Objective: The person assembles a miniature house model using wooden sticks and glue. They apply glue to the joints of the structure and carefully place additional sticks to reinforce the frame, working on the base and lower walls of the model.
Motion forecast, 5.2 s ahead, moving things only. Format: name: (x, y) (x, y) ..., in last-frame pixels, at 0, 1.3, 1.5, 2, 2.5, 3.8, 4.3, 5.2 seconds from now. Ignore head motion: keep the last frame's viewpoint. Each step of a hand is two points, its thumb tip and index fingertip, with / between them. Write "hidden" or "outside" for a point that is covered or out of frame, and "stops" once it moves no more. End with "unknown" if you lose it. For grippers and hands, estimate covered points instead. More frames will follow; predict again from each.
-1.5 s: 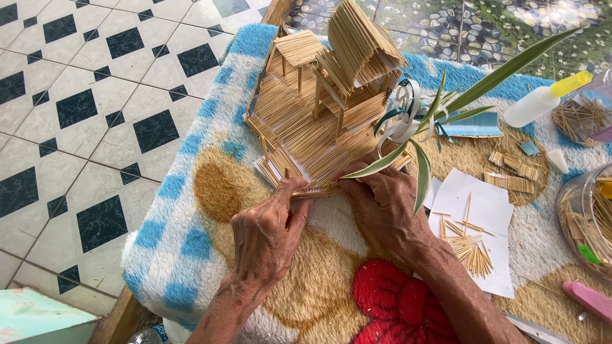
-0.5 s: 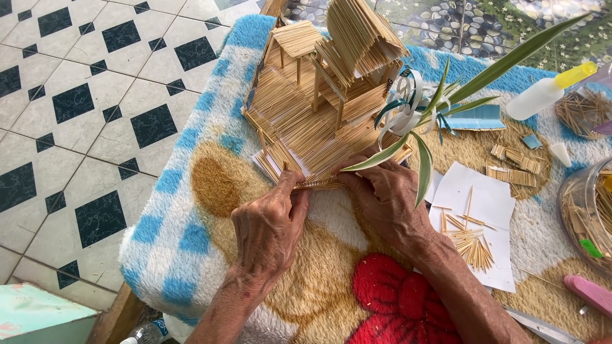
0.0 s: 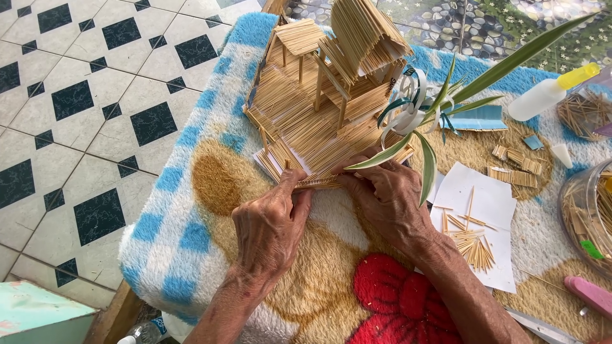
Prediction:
white glue bottle: (535, 99) (535, 99) (535, 99) (535, 99) (535, 99) (535, 99) (535, 99) (558, 92)
yellow glue bottle cap: (578, 76) (578, 76) (578, 76) (578, 76) (578, 76) (578, 76) (588, 69) hidden
left hand: (310, 188)/(306, 183) (305, 191)/(305, 178) (305, 190)/(305, 178) (304, 189)/(304, 177) (306, 189)/(305, 173) (304, 191)/(299, 171) (298, 187)/(298, 168) (317, 193)/(313, 173)
right hand: (340, 173)/(335, 166) (335, 168)/(332, 163) (336, 169)/(333, 164) (337, 168)/(333, 168) (336, 168)/(331, 165) outside (573, 72)/(590, 66) (532, 97)/(554, 91)

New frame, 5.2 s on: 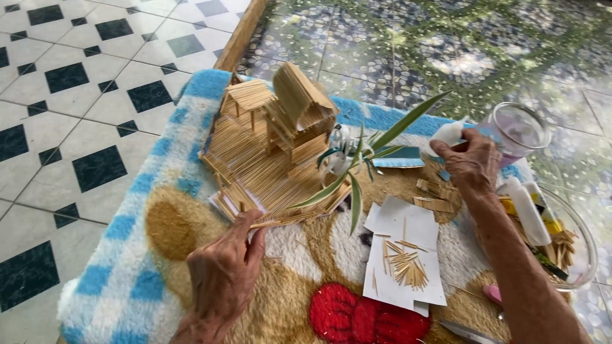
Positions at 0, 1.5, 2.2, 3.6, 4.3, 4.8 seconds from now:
white glue bottle: (447, 137) (305, 233) stops
left hand: (267, 230)/(262, 212) (252, 225)/(246, 214) (247, 230)/(245, 207) (241, 232)/(241, 208) (243, 230)/(242, 210) (242, 231)/(243, 213)
right hand: (432, 141)/(447, 136) (306, 247)/(304, 216) stops

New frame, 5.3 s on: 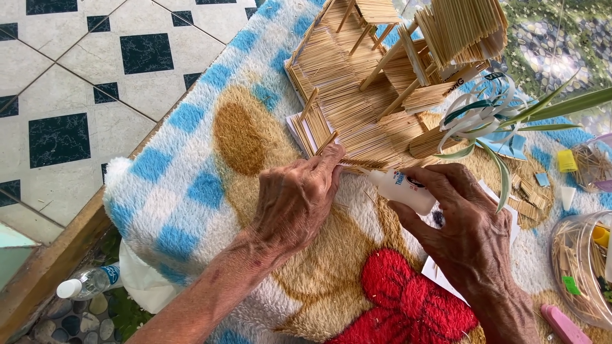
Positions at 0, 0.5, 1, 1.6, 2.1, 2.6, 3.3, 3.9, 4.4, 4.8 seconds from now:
white glue bottle: (404, 191) (403, 190) (472, 254) (606, 146) (559, 143) stops
yellow glue bottle cap: (566, 161) (566, 161) (566, 161) hidden hidden (564, 152) outside (611, 128) stops
small toothpick fence panel: (361, 165) (361, 164) (371, 164) (342, 164) (338, 163) (335, 164) (342, 163) (341, 164) (361, 165) (361, 164)
left hand: (338, 165)/(340, 144) (343, 162)/(341, 146) (340, 166)/(350, 144) (320, 161)/(330, 142) (324, 165)/(330, 143) (320, 167)/(327, 141) (323, 164)/(330, 143) (324, 163)/(331, 145) (341, 172)/(344, 150) (341, 171)/(341, 147)
right hand: (395, 205)/(406, 171) (395, 205)/(405, 171) (477, 274)/(470, 238) (584, 155)/(597, 141) (539, 155)/(572, 141) (552, 160)/(570, 146) outside (608, 130)/outside outside (425, 212)/(428, 191)

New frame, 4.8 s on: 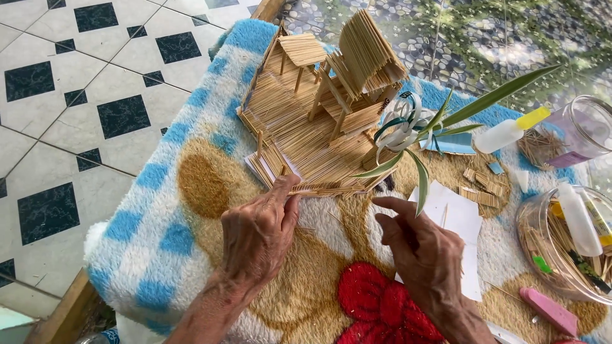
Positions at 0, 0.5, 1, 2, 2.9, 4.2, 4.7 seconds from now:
left hand: (300, 197)/(295, 176) (299, 196)/(301, 185) (302, 193)/(300, 180) (299, 194)/(295, 173) (296, 197)/(299, 176) (263, 188)/(281, 178) (289, 191)/(302, 175)
right hand: (383, 221)/(382, 201) (336, 187)/(349, 192) (322, 193)/(323, 173) (338, 193)/(340, 168) (344, 185)/(345, 176) stops

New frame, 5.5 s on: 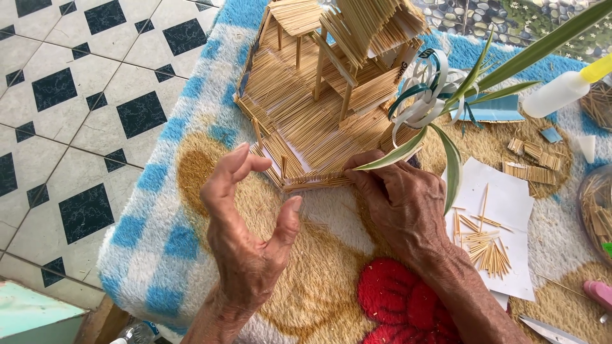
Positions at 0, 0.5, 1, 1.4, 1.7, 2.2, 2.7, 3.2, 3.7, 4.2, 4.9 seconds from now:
left hand: (296, 196)/(239, 154) (304, 193)/(259, 133) (301, 183)/(293, 139) (303, 182)/(294, 138) (301, 184)/(295, 136) (309, 188)/(302, 133) (301, 190)/(305, 136) (302, 190)/(306, 142) stops

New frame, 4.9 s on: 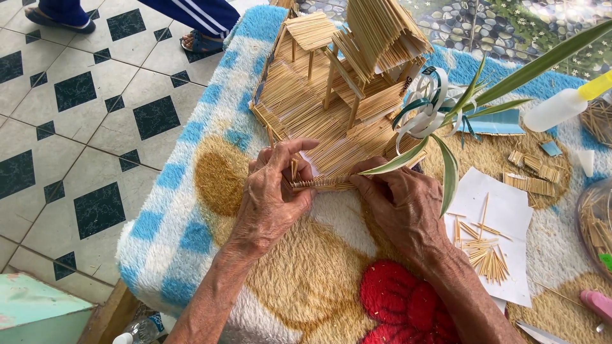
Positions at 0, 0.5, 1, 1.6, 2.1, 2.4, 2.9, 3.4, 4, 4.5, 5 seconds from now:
right hand: (356, 179)/(356, 175) (351, 178)/(350, 173) (354, 180)/(356, 181) (354, 181)/(356, 178) (354, 181)/(354, 180) (352, 182)/(362, 190) (355, 180)/(353, 175) (353, 181)/(356, 182) (353, 182)/(366, 188) (353, 186)/(369, 193) (353, 185)/(354, 179)

